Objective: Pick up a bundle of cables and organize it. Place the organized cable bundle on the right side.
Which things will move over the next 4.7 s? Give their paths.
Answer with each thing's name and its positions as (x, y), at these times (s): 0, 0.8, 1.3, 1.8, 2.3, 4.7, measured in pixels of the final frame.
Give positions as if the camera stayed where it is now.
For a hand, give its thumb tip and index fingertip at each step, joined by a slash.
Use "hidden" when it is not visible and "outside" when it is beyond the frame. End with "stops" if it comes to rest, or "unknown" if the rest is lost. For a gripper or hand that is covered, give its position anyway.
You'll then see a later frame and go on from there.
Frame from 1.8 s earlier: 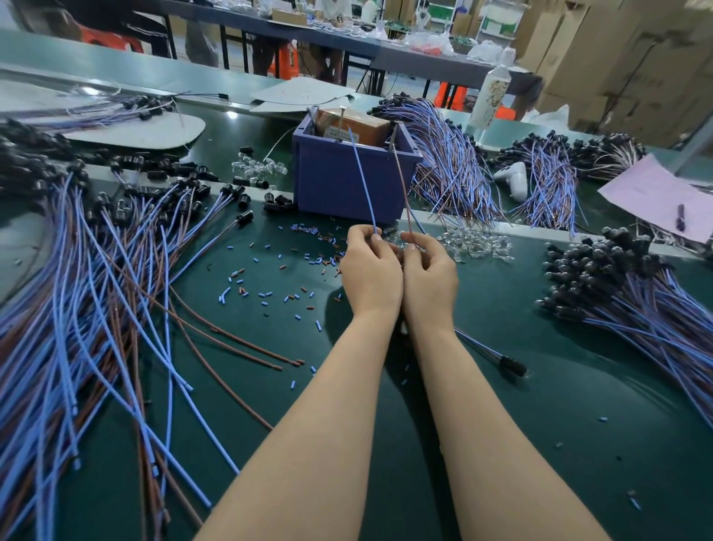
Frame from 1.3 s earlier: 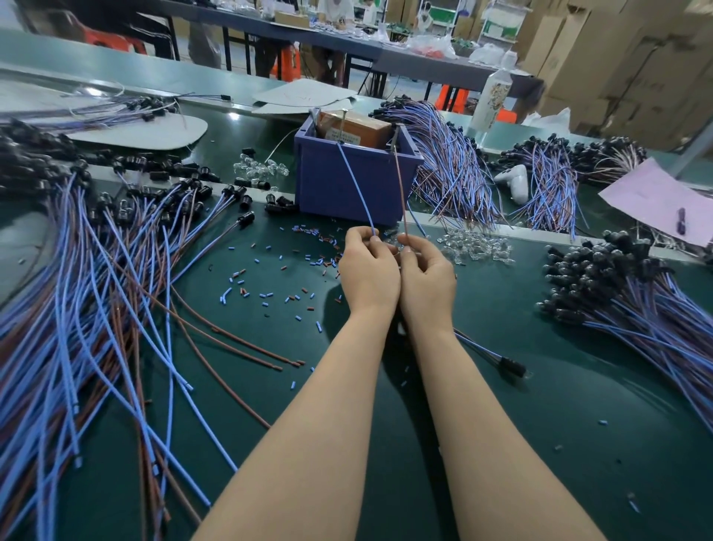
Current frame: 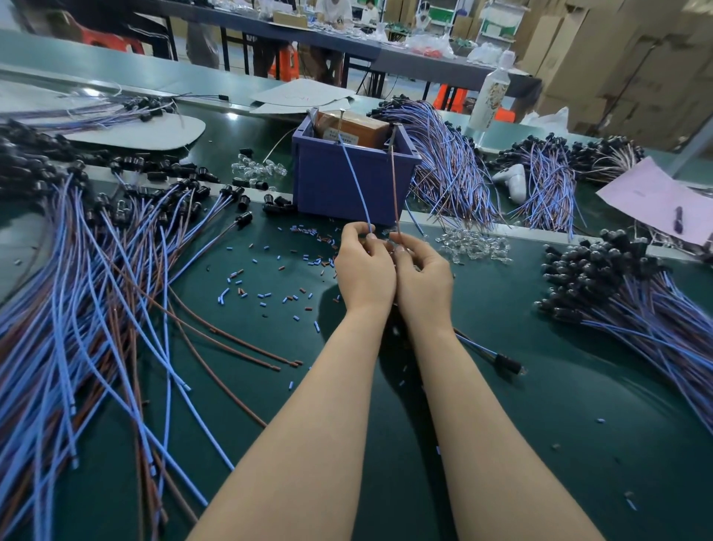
blue and brown cable with black bulb socket: (396, 254) (395, 256) (393, 256) (393, 257) (443, 233) hidden
left hand: (368, 237)/(375, 228) (368, 238)/(374, 229) (366, 236)/(373, 228) (370, 235)/(376, 227) (440, 156)/(445, 171) (181, 159)/(176, 143)
right hand: (397, 250)/(385, 235) (395, 251)/(385, 236) (395, 249)/(385, 235) (396, 247)/(389, 231) (422, 244)/(416, 256) (236, 240)/(242, 242)

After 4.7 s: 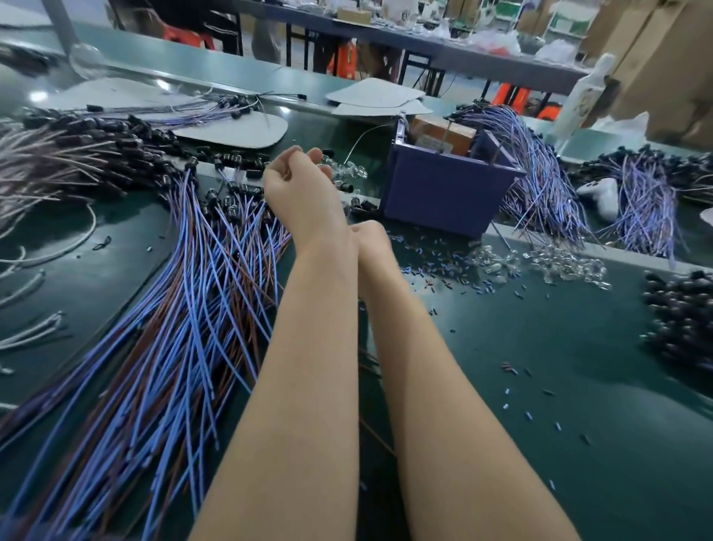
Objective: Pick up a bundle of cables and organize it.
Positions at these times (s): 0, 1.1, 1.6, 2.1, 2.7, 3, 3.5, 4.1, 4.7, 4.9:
blue and brown cable with black bulb socket: hidden (529, 260) (576, 263) (600, 261) (544, 266) (506, 281) (499, 289) (494, 278) stops
left hand: (304, 166)/(303, 151) (500, 248)/(516, 257) (429, 231)/(460, 235) (464, 231)/(408, 215) (503, 239)/(524, 244) (472, 236)/(493, 253) (483, 246)/(488, 251) (467, 235)/(469, 237) stops
right hand: (336, 244)/(348, 248) (543, 250)/(533, 262) (609, 257)/(585, 275) (607, 257)/(589, 260) (540, 261)/(514, 272) (534, 246)/(514, 255) (509, 265)/(498, 269) (499, 272)/(488, 251) (494, 277)/(481, 250) (493, 277)/(479, 250)

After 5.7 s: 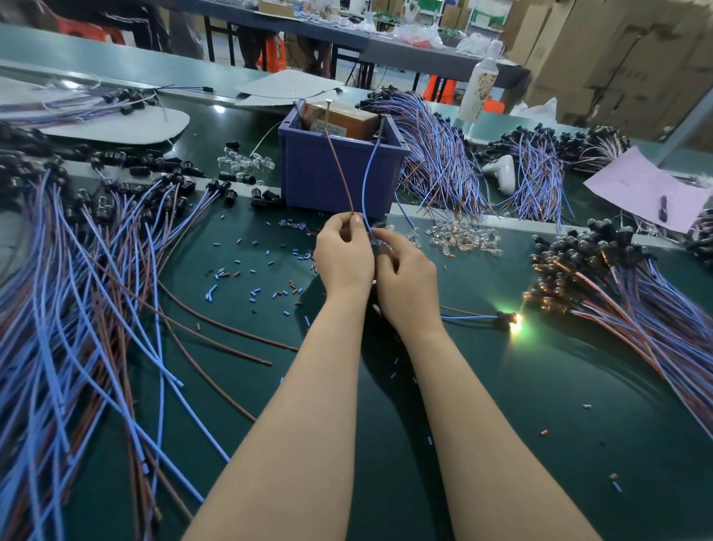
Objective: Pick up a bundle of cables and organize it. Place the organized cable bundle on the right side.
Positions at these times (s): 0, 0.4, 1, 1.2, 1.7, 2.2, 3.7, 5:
blue and brown cable with black bulb socket: (377, 252) (412, 208) (712, 290) outside hidden hidden hidden hidden
left hand: (355, 217)/(365, 219) (406, 153)/(411, 154) (637, 244)/(659, 259) (665, 293)/(684, 300) (634, 269)/(653, 284) (275, 184)/(281, 166) (371, 208)/(382, 214) (323, 209)/(353, 207)
right hand: (383, 252)/(371, 227) (398, 227)/(388, 215) outside outside (675, 320)/(669, 317) (307, 236)/(297, 231) (514, 231)/(505, 235) (451, 222)/(438, 227)

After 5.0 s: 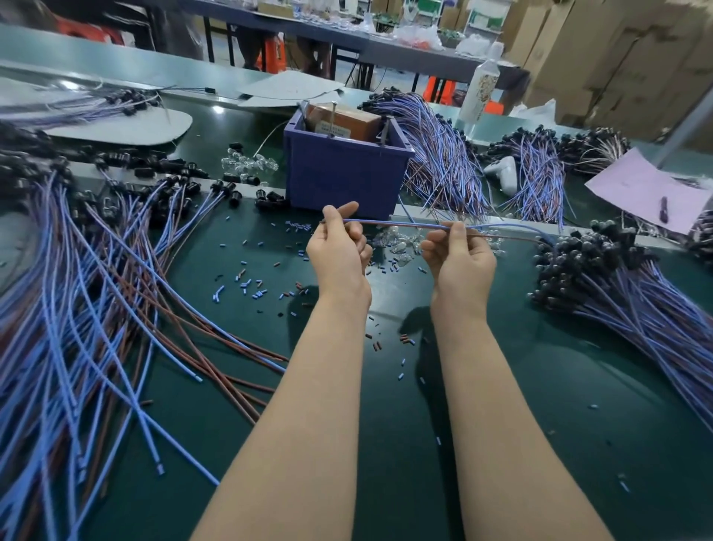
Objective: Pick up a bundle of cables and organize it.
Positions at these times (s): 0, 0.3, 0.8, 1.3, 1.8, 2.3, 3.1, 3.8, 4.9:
blue and brown cable with black bulb socket: (443, 228) (445, 227) (449, 227) (451, 226) (512, 237) (491, 233) (384, 232) (390, 244) (402, 252)
left hand: (329, 210)/(359, 208) (330, 207)/(358, 202) (332, 203)/(359, 196) (336, 203)/(361, 195) (298, 209)/(321, 201) (340, 207)/(363, 221) (346, 212)/(365, 218) (380, 227)/(391, 228) (374, 218)/(379, 220)
right hand: (456, 223)/(444, 228) (460, 225)/(445, 227) (464, 225)/(448, 226) (467, 225)/(450, 227) (508, 233)/(497, 234) (495, 228)/(481, 225) (377, 230)/(367, 262) (390, 240)/(381, 246) (418, 248)/(416, 231)

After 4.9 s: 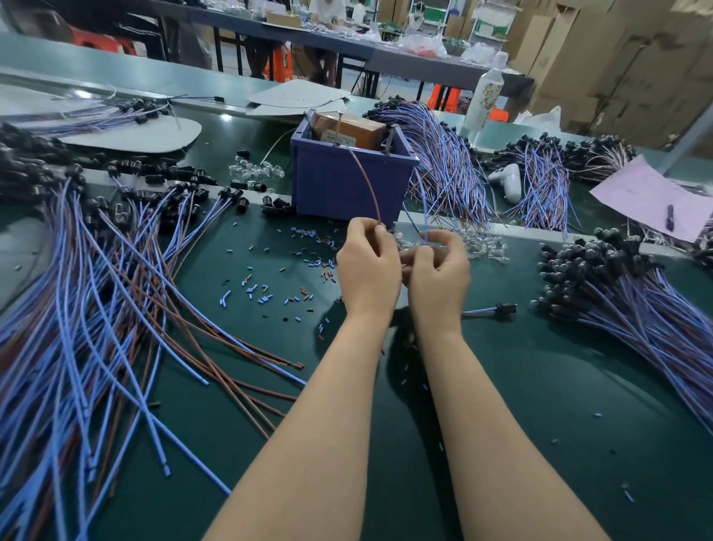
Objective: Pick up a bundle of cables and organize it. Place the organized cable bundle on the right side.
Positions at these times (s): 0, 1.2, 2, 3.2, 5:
left hand: (379, 226)/(384, 228) (372, 225)/(377, 228) (370, 225)/(375, 228) (377, 224)/(384, 224) (544, 229)/(563, 238)
right hand: (422, 255)/(420, 238) (413, 251)/(397, 222) (412, 251)/(396, 224) (407, 250)/(391, 225) (571, 279)/(578, 261)

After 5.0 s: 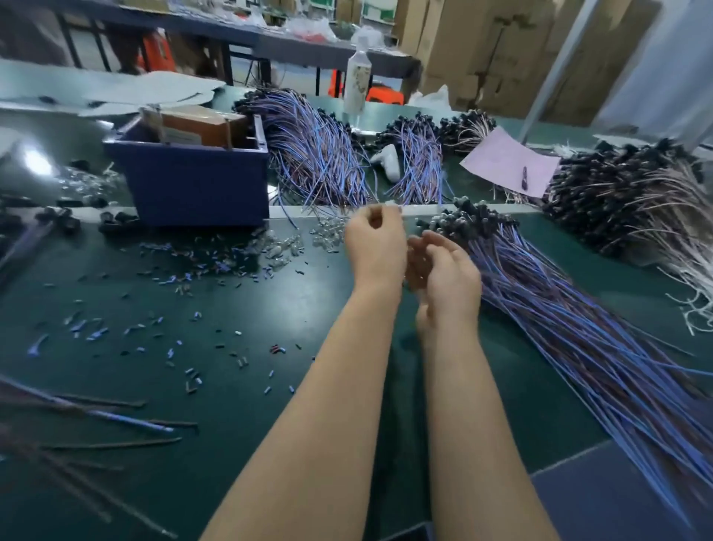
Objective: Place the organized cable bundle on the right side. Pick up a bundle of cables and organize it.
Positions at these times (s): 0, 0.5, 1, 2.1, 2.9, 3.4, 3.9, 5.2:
blue and brown cable with black bulb socket: hidden hidden hidden (367, 219) (369, 226) (368, 223) (368, 238) (342, 228)
left hand: (391, 209)/(404, 216) outside outside (280, 239)/(291, 256) (256, 244)/(263, 249) (264, 239)/(272, 249) (286, 234)/(290, 241) (281, 251)/(289, 258)

